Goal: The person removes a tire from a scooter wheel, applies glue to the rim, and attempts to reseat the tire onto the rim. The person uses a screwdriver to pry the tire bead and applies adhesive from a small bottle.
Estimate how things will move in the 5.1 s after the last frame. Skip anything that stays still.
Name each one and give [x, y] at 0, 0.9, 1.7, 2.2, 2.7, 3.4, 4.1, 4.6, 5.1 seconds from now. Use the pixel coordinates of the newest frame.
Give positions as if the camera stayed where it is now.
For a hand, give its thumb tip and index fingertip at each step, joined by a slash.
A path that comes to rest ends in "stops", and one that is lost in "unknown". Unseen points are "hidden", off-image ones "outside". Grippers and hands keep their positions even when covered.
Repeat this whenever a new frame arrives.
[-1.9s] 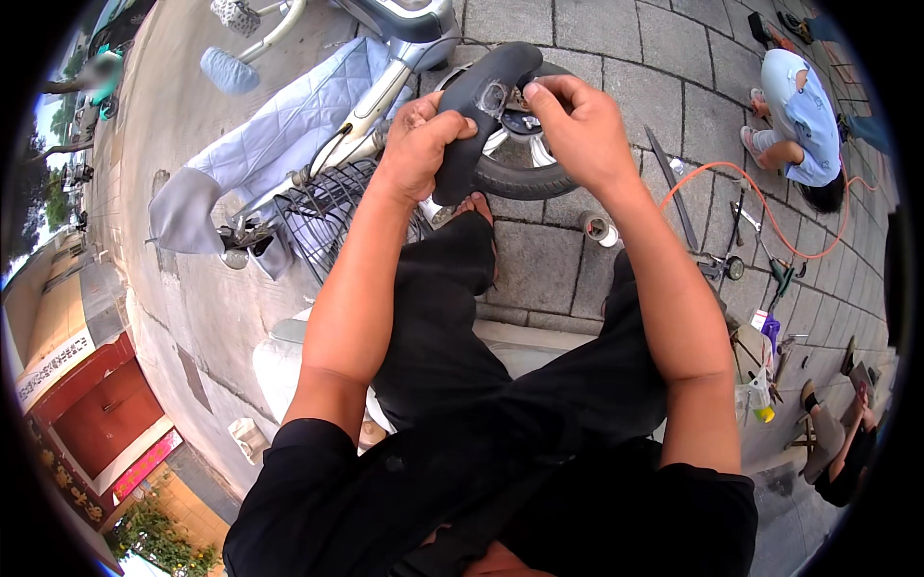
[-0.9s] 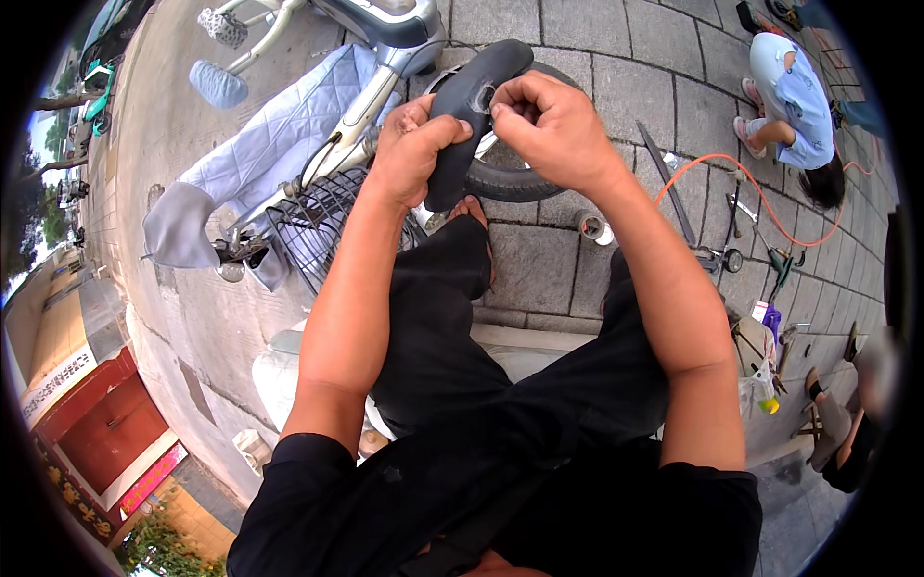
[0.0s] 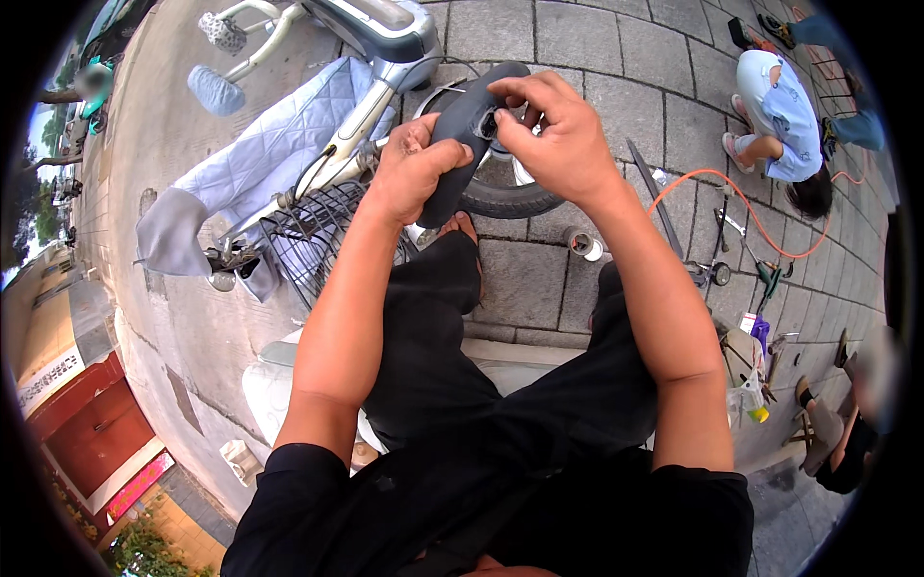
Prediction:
black rubber inner tube: [465, 127] [474, 132] [474, 129] [473, 129] [480, 131] [474, 133] [475, 124] [466, 111] [490, 109]
left hand: [465, 148]/[471, 137] [477, 155]/[483, 144] [478, 157]/[481, 143] [476, 157]/[480, 141] [477, 160]/[484, 142] [471, 150]/[476, 140] [495, 140]/[466, 132] [471, 134]/[452, 138] [489, 143]/[465, 140]
right hand: [504, 118]/[499, 97] [511, 126]/[517, 115] [510, 122]/[518, 113] [512, 122]/[520, 112] [513, 154]/[523, 143] [537, 217]/[546, 204] [589, 165]/[589, 145] [519, 107]/[513, 117] [727, 216]/[678, 205]

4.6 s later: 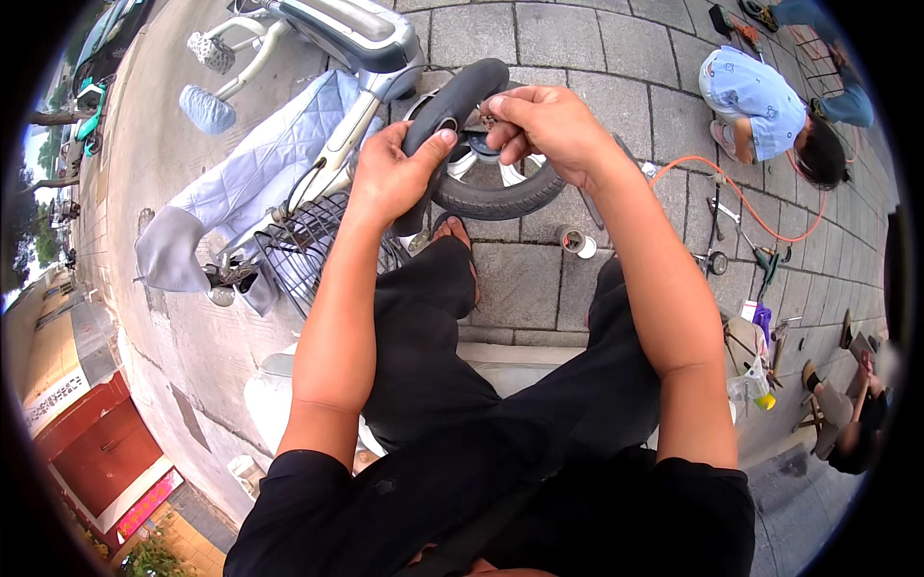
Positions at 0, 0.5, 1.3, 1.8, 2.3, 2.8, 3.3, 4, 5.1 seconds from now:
black rubber inner tube: [445, 115] [468, 112] [434, 129] [456, 131] [453, 115] [453, 118] [461, 138] [442, 112] [445, 119]
left hand: [451, 138]/[434, 143] [467, 145]/[446, 145] [443, 136]/[445, 150] [473, 147]/[480, 152] [456, 119]/[461, 126] [447, 112]/[452, 125] [451, 110]/[471, 128] [428, 118]/[429, 127] [443, 112]/[433, 140]
right hand: [495, 108]/[491, 118] [700, 190]/[647, 183] [443, 117]/[443, 134] [471, 115]/[472, 137] [470, 107]/[465, 127] [460, 120]/[455, 135] [472, 117]/[471, 135] [436, 137]/[450, 151] [432, 129]/[442, 147]

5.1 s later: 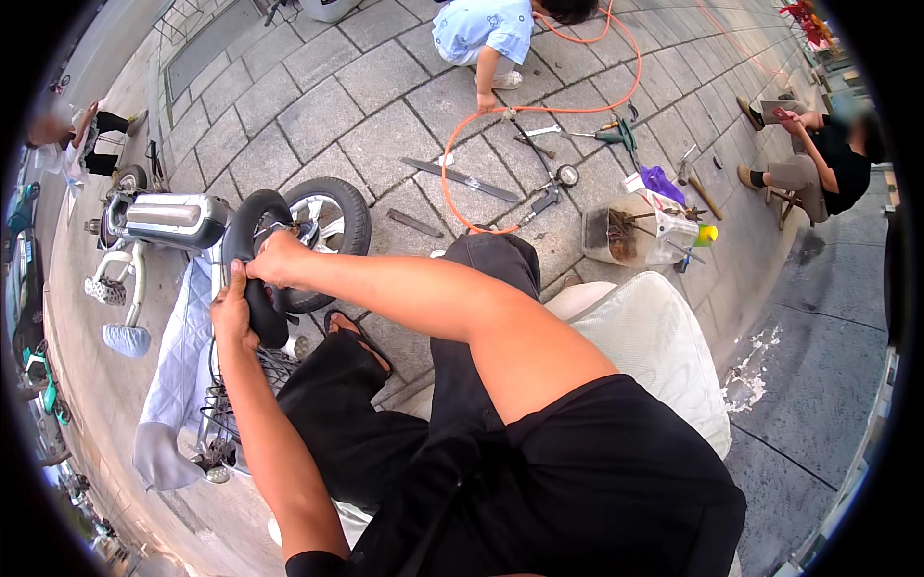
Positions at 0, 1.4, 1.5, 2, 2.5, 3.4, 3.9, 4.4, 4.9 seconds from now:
left hand: [235, 256]/[250, 276] [244, 241]/[260, 253] [244, 246]/[259, 256] [227, 247]/[252, 254] [247, 244]/[262, 257] [244, 234]/[260, 249] [238, 236]/[258, 243] [249, 238]/[265, 246] [260, 245]/[266, 242]
right hand: [243, 269]/[259, 275] [262, 249]/[267, 258] [258, 252]/[266, 260] [249, 252]/[262, 261] [260, 244]/[268, 254] [257, 231]/[268, 246] [254, 235]/[265, 250] [262, 228]/[271, 242] [261, 230]/[271, 243]

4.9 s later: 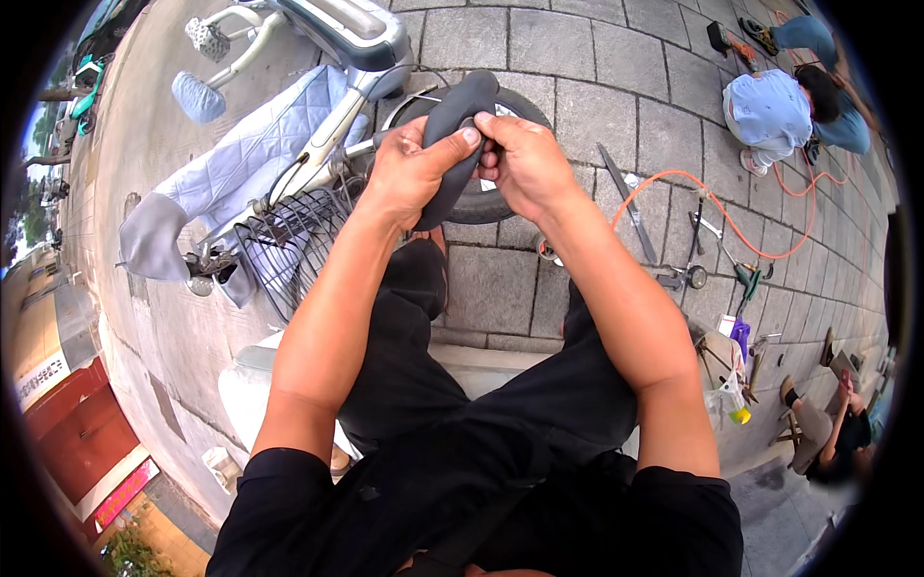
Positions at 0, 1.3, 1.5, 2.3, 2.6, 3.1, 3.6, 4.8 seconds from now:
black rubber inner tube: [455, 130] [458, 136] [463, 138] [438, 103] [536, 153] [559, 168] [549, 188] [572, 172]
scooter wheel with black tire and silver rim: [476, 159] [476, 159] [476, 159] [476, 159] [476, 159] [476, 159] [476, 159] [484, 140]
left hand: [478, 133]/[478, 131] [481, 128]/[476, 140] [479, 124]/[479, 135] [451, 144]/[413, 91] [503, 225]/[513, 180] [500, 242]/[512, 201] [451, 243]/[476, 208] [481, 209]/[519, 179]
right hand: [480, 114]/[482, 136] [489, 110]/[477, 132] [491, 119]/[479, 138] [590, 152]/[593, 148] [616, 225]/[623, 223] [585, 185]/[603, 174] [558, 112]/[569, 112] [537, 158]/[534, 164]

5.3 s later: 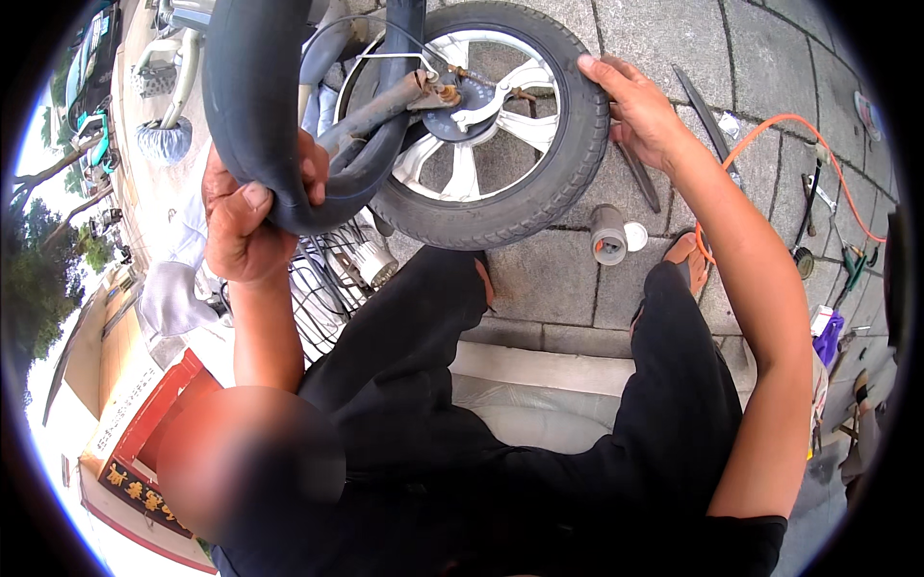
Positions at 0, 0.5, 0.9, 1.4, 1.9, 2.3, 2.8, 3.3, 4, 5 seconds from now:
black rubber inner tube: [267, 123] [635, 160] [627, 133] [619, 121] [614, 126] [614, 125] [614, 127] [613, 133] [617, 145] [639, 195]
scooter wheel with black tire and silver rim: [474, 115] [469, 112] [461, 119] [453, 117] [461, 121] [467, 116] stops
left hand: [253, 203]/[288, 145] [504, 304]/[557, 216] [547, 283]/[584, 221] [542, 279]/[570, 209] [546, 282]/[569, 211] [551, 282]/[573, 214] [551, 288]/[573, 216] [549, 288]/[570, 217] [535, 288]/[561, 229] [408, 73]/[392, 75]
right hand: [579, 76]/[601, 78] [581, 71]/[581, 66] [584, 106]/[582, 106] [580, 107]/[577, 101] [595, 97]/[583, 94] [581, 56]/[574, 66] [576, 82]/[570, 82] [580, 122]/[575, 119] [576, 94]/[575, 87] [621, 48]/[614, 71]

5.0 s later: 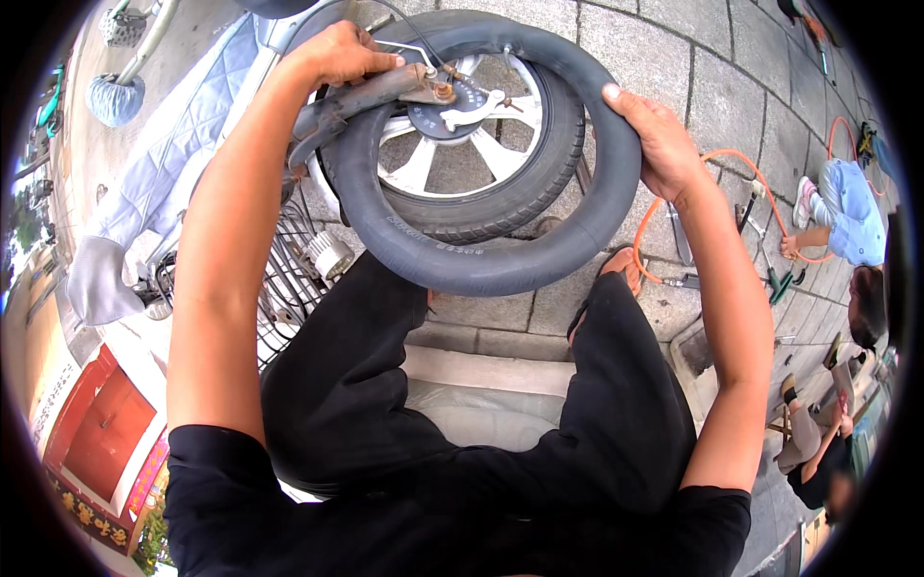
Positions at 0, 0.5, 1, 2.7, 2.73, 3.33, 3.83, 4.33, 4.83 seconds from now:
black rubber inner tube: [599, 209] [580, 226] [555, 227] [431, 95] [431, 92] [358, 49] [420, 81] [606, 176] [366, 93]
left hand: [398, 65]/[377, 63] [386, 52]/[378, 41] [396, 53]/[376, 43] [357, 229]/[373, 185] [358, 224]/[372, 182] [286, 211]/[315, 156] [348, 238]/[369, 191] [481, 280]/[515, 234] [278, 250]/[297, 215]
right hand: [612, 83]/[594, 100] [598, 122]/[593, 131] [587, 113]/[571, 128] [570, 109]/[545, 122] [572, 111]/[546, 123] [576, 120]/[553, 116] [588, 114]/[575, 119] [620, 77]/[590, 97] [571, 58]/[567, 77]

